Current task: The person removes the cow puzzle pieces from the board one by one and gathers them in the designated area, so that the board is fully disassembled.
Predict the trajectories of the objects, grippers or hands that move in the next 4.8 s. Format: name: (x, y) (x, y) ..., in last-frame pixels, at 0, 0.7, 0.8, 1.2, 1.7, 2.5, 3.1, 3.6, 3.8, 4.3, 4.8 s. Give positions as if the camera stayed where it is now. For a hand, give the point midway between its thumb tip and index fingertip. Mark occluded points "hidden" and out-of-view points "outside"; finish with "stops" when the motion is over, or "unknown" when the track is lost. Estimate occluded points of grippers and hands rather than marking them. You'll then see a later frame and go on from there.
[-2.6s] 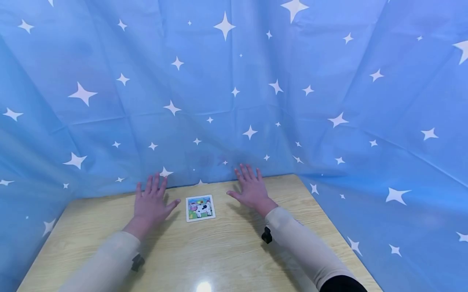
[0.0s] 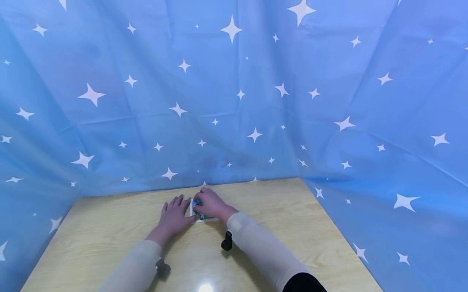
blue corner puzzle piece: (197, 202) (197, 201) (197, 201) (196, 202) (197, 200) (198, 199) (203, 198) (210, 196) (214, 194) (222, 194) (225, 195)
right hand: (199, 205) (199, 205) (198, 205) (198, 205) (200, 204) (200, 201) (206, 199) (215, 198) (218, 196) (226, 194) (230, 196)

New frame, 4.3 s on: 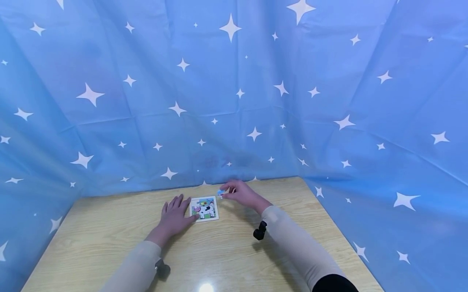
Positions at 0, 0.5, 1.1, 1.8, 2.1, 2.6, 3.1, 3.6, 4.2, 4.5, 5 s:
right hand: (226, 194) (230, 196) (230, 198) (229, 199) (229, 199) (230, 198) (217, 200) (208, 203) (205, 206) stops

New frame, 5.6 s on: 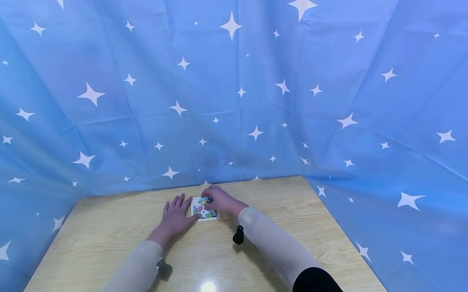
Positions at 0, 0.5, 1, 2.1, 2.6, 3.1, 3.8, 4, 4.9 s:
blue and yellow puzzle piece: (206, 200) (206, 199) (205, 199) (209, 196) (216, 194) (227, 192) (234, 191) stops
right hand: (207, 203) (208, 202) (208, 202) (213, 197) (221, 196) (231, 193) (239, 192) (240, 192) (242, 195)

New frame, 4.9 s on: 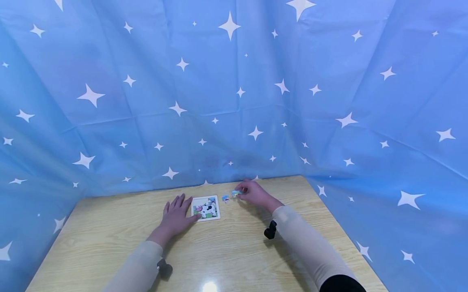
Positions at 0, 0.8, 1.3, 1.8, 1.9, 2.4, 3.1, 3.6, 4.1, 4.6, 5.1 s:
right hand: (241, 195) (241, 198) (241, 197) (240, 196) (239, 195) (227, 196) (215, 203) stops

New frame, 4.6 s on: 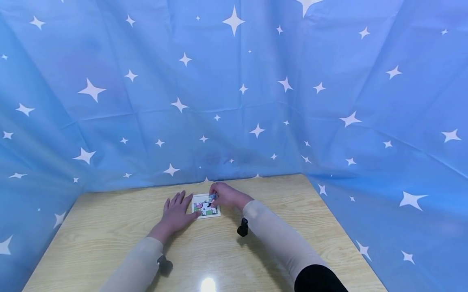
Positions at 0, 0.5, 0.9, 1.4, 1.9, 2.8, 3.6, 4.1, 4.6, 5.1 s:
blue and green corner puzzle piece: (213, 196) (212, 196) (213, 196) (214, 195) (219, 194) (235, 190) (243, 189) (246, 189) stops
right hand: (216, 201) (215, 200) (216, 199) (217, 197) (222, 195) (237, 192) (248, 190) (251, 191) stops

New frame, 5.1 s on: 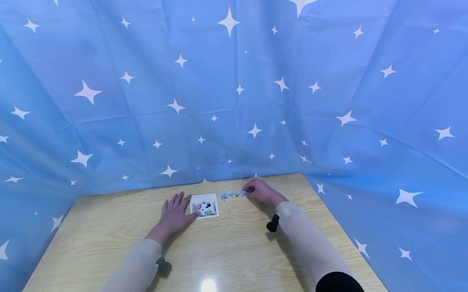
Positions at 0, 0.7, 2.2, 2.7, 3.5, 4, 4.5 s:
right hand: (250, 194) (249, 194) (202, 206) stops

